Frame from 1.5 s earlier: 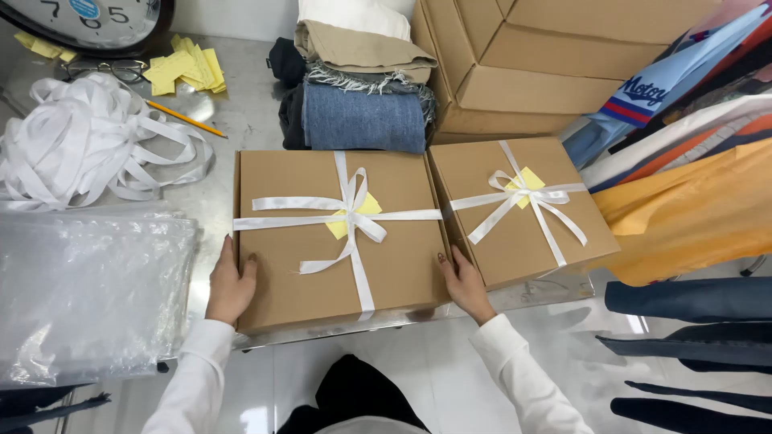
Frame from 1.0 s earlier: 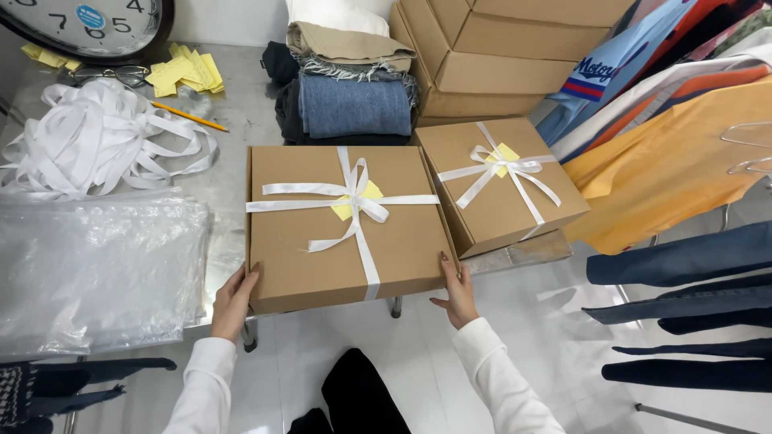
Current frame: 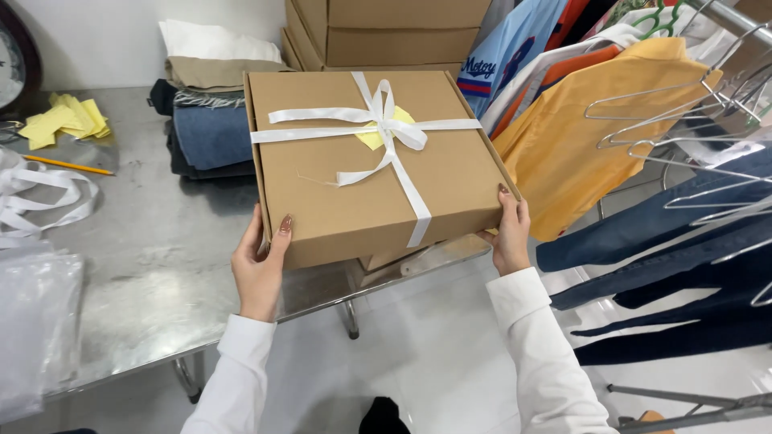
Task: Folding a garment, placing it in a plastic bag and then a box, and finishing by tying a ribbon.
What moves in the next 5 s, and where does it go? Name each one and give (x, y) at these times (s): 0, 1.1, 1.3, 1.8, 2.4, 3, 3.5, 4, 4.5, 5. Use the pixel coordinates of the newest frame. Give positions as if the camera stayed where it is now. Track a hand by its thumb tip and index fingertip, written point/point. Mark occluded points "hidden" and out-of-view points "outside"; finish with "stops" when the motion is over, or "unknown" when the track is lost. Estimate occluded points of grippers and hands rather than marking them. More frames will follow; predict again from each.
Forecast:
ribbon-tied cardboard box: (376, 163) (406, 166) (403, 168) (402, 167) (406, 163) (407, 169) (430, 174) stops
ribbon-tied cardboard box: (384, 259) (384, 259) (384, 259) (384, 259) (415, 243) (419, 249) (437, 253) (431, 252) (351, 201) (351, 201)
left hand: (295, 221)/(263, 203) (384, 204)/(353, 195) (384, 211)/(353, 200) (384, 212)/(351, 201) (373, 215)/(343, 225) (376, 209)/(347, 216) (409, 210)/(375, 212) (396, 206)/(367, 208) (313, 213)/(304, 192) (127, 295)/(126, 268)
right hand: (501, 190)/(500, 192) (501, 162)/(500, 163) (499, 164)/(501, 167) (501, 163)/(510, 171) (509, 165)/(502, 185) (507, 177)/(499, 193) (530, 188)/(523, 204) (530, 187)/(523, 197) (550, 182)/(539, 174) (417, 174)/(402, 176)

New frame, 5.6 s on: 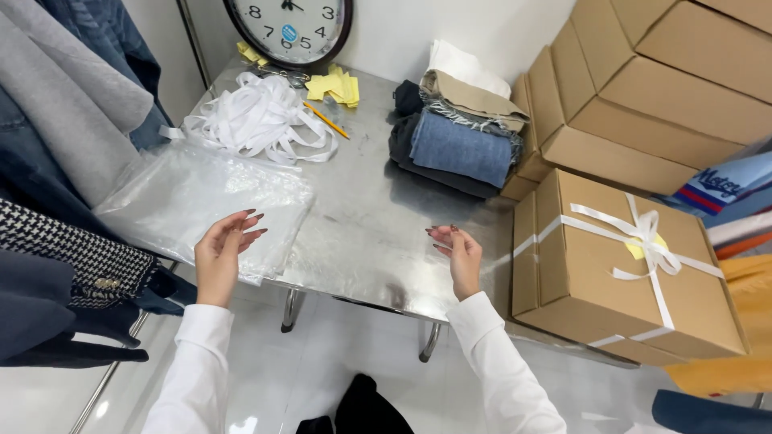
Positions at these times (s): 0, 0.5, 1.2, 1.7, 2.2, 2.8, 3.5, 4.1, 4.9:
clear plastic bag: hidden hidden (214, 226) (225, 236) (245, 243) (261, 229) (354, 210) (340, 245) (338, 238)
left hand: (239, 232)/(247, 212) (256, 214)/(258, 201) (208, 275)/(184, 277) (204, 262)/(179, 282) (227, 267)/(216, 252) (235, 200)/(245, 200) (281, 169)/(276, 174) (270, 196)/(270, 202) (267, 204)/(252, 191)
right hand: (452, 231)/(438, 228) (397, 197)/(396, 207) (288, 205)/(298, 188) (303, 249)/(304, 244) (289, 204)/(289, 202) (302, 196)/(296, 201) (437, 207)/(433, 207) (447, 251)/(452, 261) (429, 283)/(445, 285)

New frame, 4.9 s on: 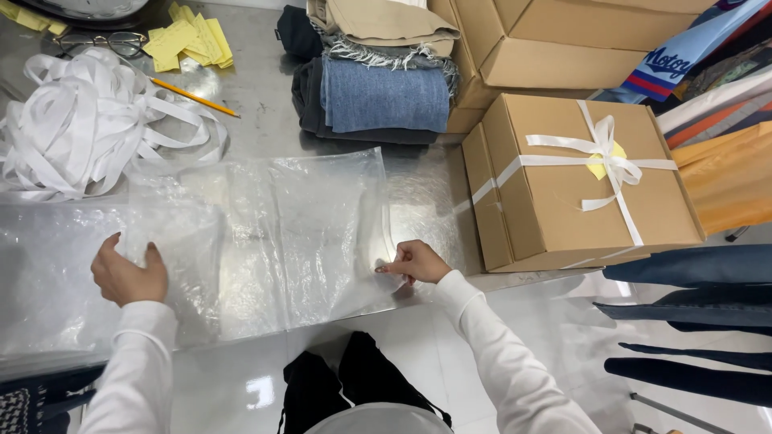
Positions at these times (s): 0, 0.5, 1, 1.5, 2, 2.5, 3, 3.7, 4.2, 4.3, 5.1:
clear plastic bag: (263, 247) (261, 254) (268, 245) (274, 242) (322, 195) stops
folded khaki garment: (380, 20) (380, 20) (380, 20) (380, 20) (380, 20) (384, 27) (383, 37) (381, 42) outside outside (455, 143)
left hand: (148, 246)/(116, 237) (369, 228)/(344, 229) (355, 226)/(346, 234) (360, 223)/(349, 235) (333, 96)/(312, 104) outside/(295, 34) (353, 5)/(315, 30) (343, 12)/(327, 24) outside outside (353, 148)/(362, 159)
right hand: (385, 268)/(403, 267) (372, 288)/(391, 282) (384, 258)/(402, 274) (410, 210)/(411, 228) (441, 98)/(434, 102) (403, 72)/(403, 65) (396, 71)/(404, 64) (395, 73)/(404, 66) (398, 70)/(404, 65) (400, 64)/(404, 57) (504, 108)/(481, 113)

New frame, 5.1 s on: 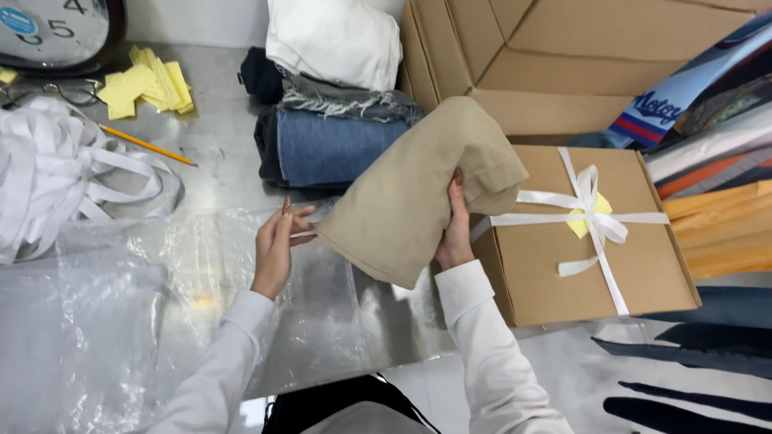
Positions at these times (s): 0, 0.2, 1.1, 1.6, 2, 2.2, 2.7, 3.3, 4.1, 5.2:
clear plastic bag: (211, 307) (211, 307) (229, 302) (211, 301) (211, 304) (203, 306) (187, 310) (189, 316) (195, 315) (185, 317)
folded khaki garment: (420, 193) (441, 232) (425, 308) (424, 304) (421, 300) (414, 295) (404, 294) (411, 289) (399, 252) (355, 312)
left hand: (296, 211)/(310, 219) (322, 256)/(318, 260) (338, 287)/(333, 249) (334, 284)/(325, 274) (324, 278)/(310, 267) (302, 267)/(302, 267) (302, 268)/(299, 274) (297, 261)/(288, 271) (320, 293)/(315, 291) (270, 270)/(275, 256)
right hand: (461, 168)/(443, 165) (470, 209)/(459, 202) (435, 284)/(442, 274) (436, 277)/(440, 271) (434, 272)/(435, 265) (435, 269)/(430, 263) (431, 265)/(424, 255) (426, 253)/(414, 246) (423, 258)/(406, 254) (356, 264)/(348, 264)

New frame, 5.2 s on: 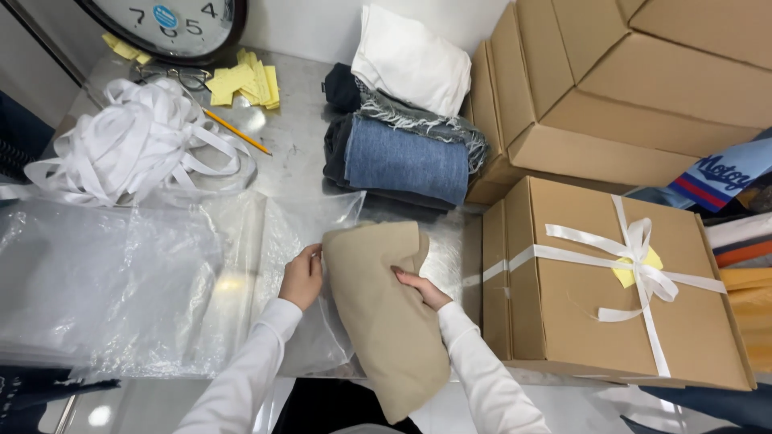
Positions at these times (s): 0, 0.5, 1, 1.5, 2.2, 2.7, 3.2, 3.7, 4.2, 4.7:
clear plastic bag: (235, 283) (284, 272) (246, 252) (227, 254) (238, 283) (235, 294) (254, 301) (244, 295) (233, 298) (229, 295)
folded khaki garment: (384, 313) (394, 324) (309, 269) (279, 277) (237, 261) (173, 281) (180, 291) (155, 273) (135, 279) (137, 274)
left hand: (316, 258)/(322, 247) (347, 272)/(363, 249) (349, 319)/(354, 285) (266, 344)/(265, 363) (298, 376)/(299, 394) (276, 380)/(285, 391) (216, 358)/(224, 363) (219, 366)/(227, 373) (192, 350)/(204, 353) (207, 356)/(215, 360)
right hand: (394, 269)/(385, 269) (361, 297)/(355, 283) (298, 245)/(303, 236) (281, 237)/(283, 226) (279, 222)/(255, 211) (202, 235)/(188, 244) (194, 287)/(213, 279) (171, 270)/(193, 272) (174, 254)/(199, 246) (166, 238)/(189, 235)

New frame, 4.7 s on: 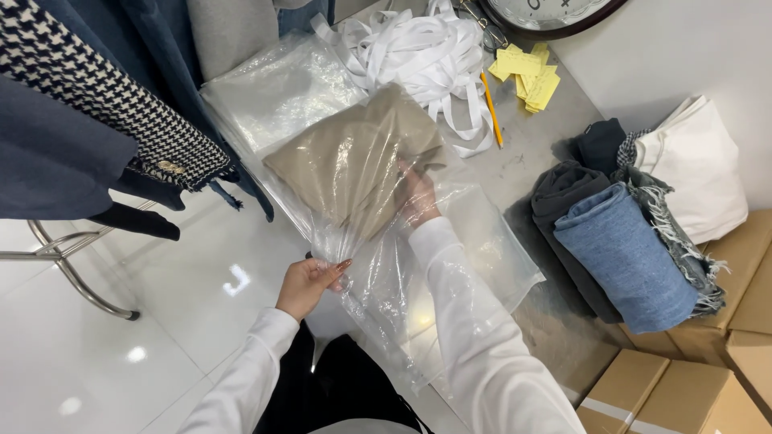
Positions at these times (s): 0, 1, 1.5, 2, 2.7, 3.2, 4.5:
clear plastic bag: (392, 235) (386, 231) (390, 228) (380, 226) (372, 220) (407, 249) (390, 240)
folded khaki garment: (356, 165) (359, 165) (359, 165) (356, 165) (365, 160) (412, 236) (401, 233)
left hand: (342, 266)/(340, 271) (340, 266)/(336, 265) (341, 270)/(338, 266) (336, 256)/(332, 254) (290, 201)/(292, 197) (302, 150)/(308, 163) (315, 139)/(309, 159)
right hand: (393, 155)/(398, 162) (554, 235)/(542, 236) (520, 270)/(516, 268) (473, 193)/(469, 190) (491, 155)/(486, 155) (544, 217)/(546, 223) (515, 227)/(508, 232)

